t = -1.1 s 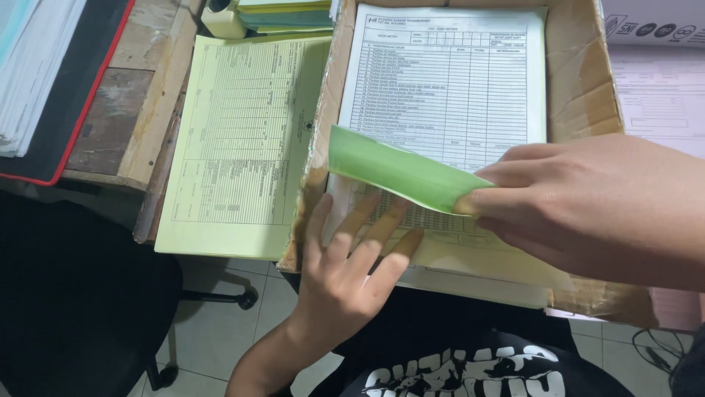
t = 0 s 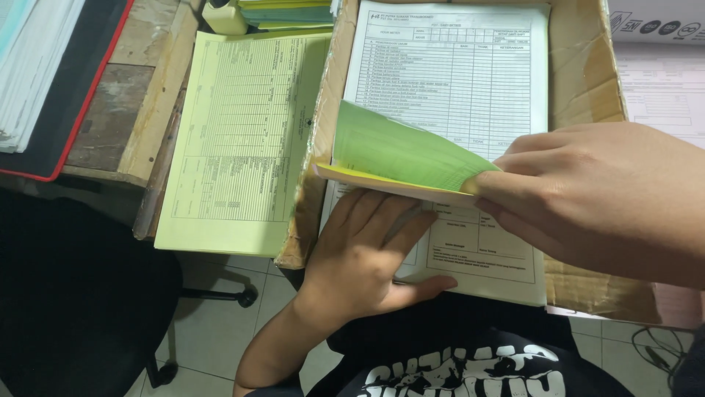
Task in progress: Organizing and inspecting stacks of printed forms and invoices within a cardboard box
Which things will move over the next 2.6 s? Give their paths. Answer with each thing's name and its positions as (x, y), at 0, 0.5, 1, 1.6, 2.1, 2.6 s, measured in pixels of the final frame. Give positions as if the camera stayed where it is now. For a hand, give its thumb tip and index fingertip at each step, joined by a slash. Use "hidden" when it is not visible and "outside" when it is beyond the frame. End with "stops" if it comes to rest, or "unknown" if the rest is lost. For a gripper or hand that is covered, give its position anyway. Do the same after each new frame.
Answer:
bunch of green, yellow and pink forms: (405, 163) (412, 153) (428, 90) (425, 95) (427, 120) (440, 129)
left hand: (455, 277)/(433, 210) (458, 274)/(432, 185) (458, 280)/(435, 174) stops
right hand: (486, 207)/(489, 197) (491, 211)/(492, 188) (503, 135)/(555, 144) (513, 146)/(471, 73) (499, 185)/(468, 133) (496, 214)/(478, 185)

